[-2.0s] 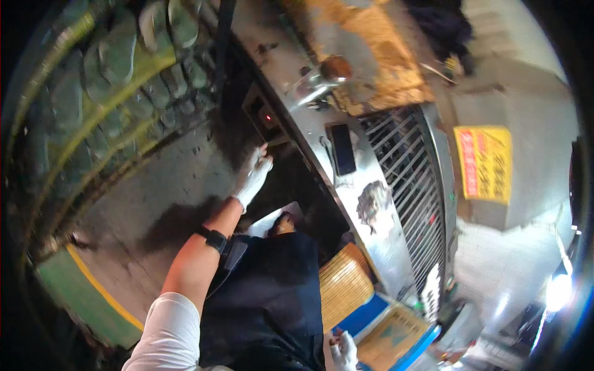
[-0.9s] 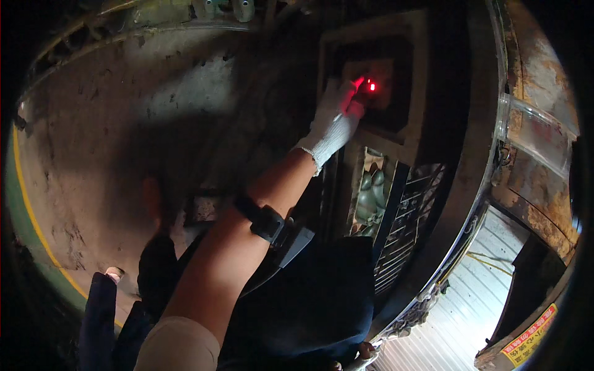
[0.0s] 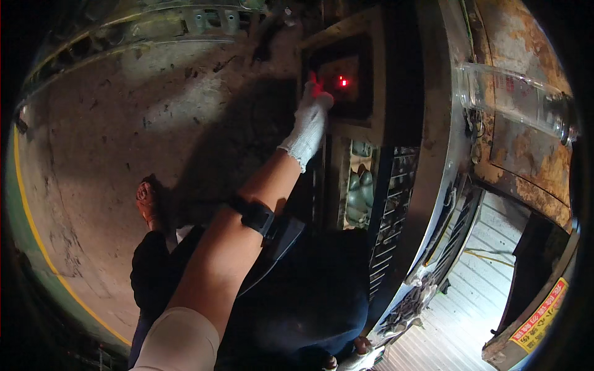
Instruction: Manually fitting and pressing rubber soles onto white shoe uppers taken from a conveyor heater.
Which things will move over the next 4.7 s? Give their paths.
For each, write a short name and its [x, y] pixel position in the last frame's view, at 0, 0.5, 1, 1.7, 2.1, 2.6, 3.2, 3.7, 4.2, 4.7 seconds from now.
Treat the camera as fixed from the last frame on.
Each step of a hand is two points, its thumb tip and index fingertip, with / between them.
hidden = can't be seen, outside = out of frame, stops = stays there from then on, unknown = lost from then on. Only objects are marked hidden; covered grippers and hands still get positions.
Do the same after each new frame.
pile of dirty work gloves: [410, 304] [410, 304] [410, 304] [408, 303] [392, 302] [375, 323] [384, 321] [386, 315] [395, 298] [394, 316]
left hand: [327, 96]/[321, 85] [249, 110]/[254, 101] [141, 264]/[134, 248] [73, 325]/[70, 319] [111, 299]/[94, 278] [166, 341]/[163, 330] [183, 308]/[180, 298] [184, 304]/[185, 293] outside [221, 350]/[194, 333]
right hand: [334, 354]/[359, 334] [317, 360]/[348, 342] [308, 357]/[335, 343] [376, 309]/[404, 291] [368, 310]/[390, 293] [355, 335]/[375, 323] [364, 338]/[391, 318] [364, 330]/[386, 316] [373, 311]/[397, 295] [384, 322]/[418, 302]

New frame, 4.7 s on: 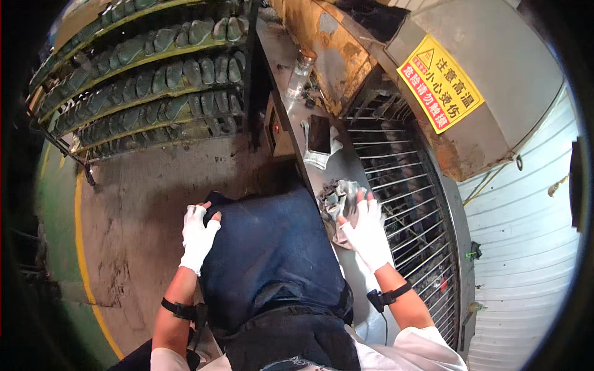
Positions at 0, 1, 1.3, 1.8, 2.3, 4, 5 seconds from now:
left hand: [218, 217]/[208, 205] [220, 212]/[216, 202] [219, 210]/[216, 200] [234, 209]/[230, 199] [216, 212]/[211, 204] [221, 210]/[214, 204] [213, 210]/[208, 204]
right hand: [341, 220]/[358, 194] [323, 160]/[325, 141] [392, 207]/[396, 193] [393, 217]/[397, 213] [388, 203]/[394, 192] [370, 182]/[373, 193] [334, 187]/[346, 169]

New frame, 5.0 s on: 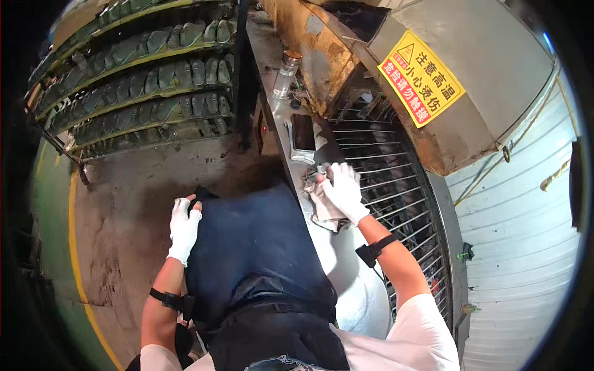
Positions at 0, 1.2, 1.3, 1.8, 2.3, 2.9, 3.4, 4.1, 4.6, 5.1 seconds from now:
left hand: [197, 206]/[193, 199] [277, 273]/[268, 258] [277, 277]/[269, 258] [190, 220]/[193, 220] [138, 229]/[147, 223] [101, 256]/[99, 244] [116, 232]/[115, 232] [200, 329]/[203, 324] [160, 283]/[157, 277] [160, 243]/[158, 234]
right hand: [317, 184]/[330, 166] [316, 178]/[324, 160] [315, 176]/[324, 159] [303, 187]/[306, 167] [282, 198]/[277, 197] [364, 201]/[365, 190] [303, 198]/[309, 192] [288, 289]/[294, 283] [282, 220]/[279, 216] [285, 196]/[283, 186]

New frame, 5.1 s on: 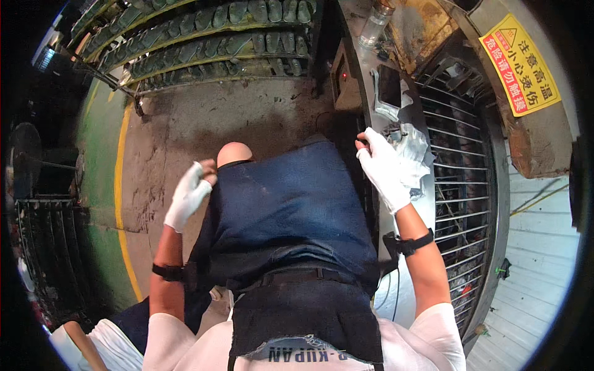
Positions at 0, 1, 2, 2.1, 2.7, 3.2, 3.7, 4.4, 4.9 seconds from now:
left hand: [210, 176]/[209, 166] [321, 241]/[320, 224] [330, 247]/[317, 242] [331, 245]/[319, 240] [336, 235]/[318, 230] [351, 210]/[330, 217] [349, 212]/[328, 219] stops
right hand: [359, 149]/[359, 137] [407, 146]/[420, 133] [392, 150]/[411, 133] [392, 148]/[411, 131] [392, 146]/[407, 131] [398, 134]/[411, 123] [398, 135]/[413, 125] [397, 133]/[414, 121] [396, 131]/[413, 119]

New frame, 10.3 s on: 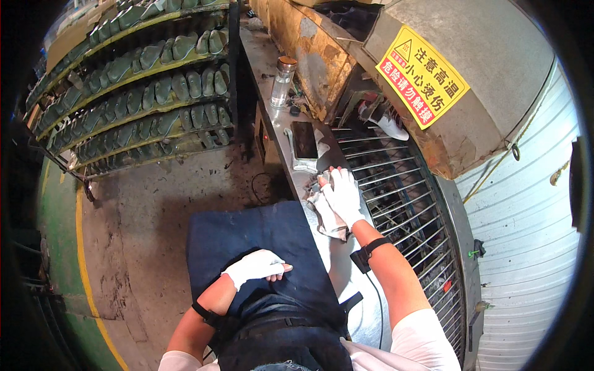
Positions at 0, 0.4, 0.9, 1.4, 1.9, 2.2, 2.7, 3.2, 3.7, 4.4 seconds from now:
black rubber-soled shoe: hidden hidden hidden hidden hidden hidden [357, 127] [358, 130] [383, 184] [280, 248]
left hand: [291, 268]/[281, 277] [291, 268]/[280, 277] [291, 268]/[280, 277] [291, 267]/[280, 277] [291, 267]/[281, 277] [291, 268]/[280, 277] [284, 275]/[280, 275] [286, 274]/[284, 278] [290, 263]/[285, 263] [276, 262]/[279, 257]
right hand: [323, 181]/[333, 170] [322, 181]/[333, 170] [322, 181]/[333, 169] [323, 181]/[333, 170] [322, 181]/[333, 170] [322, 181]/[333, 169] [353, 154]/[365, 141] [367, 142]/[361, 126] [397, 190]/[397, 175] [383, 178]/[393, 165]

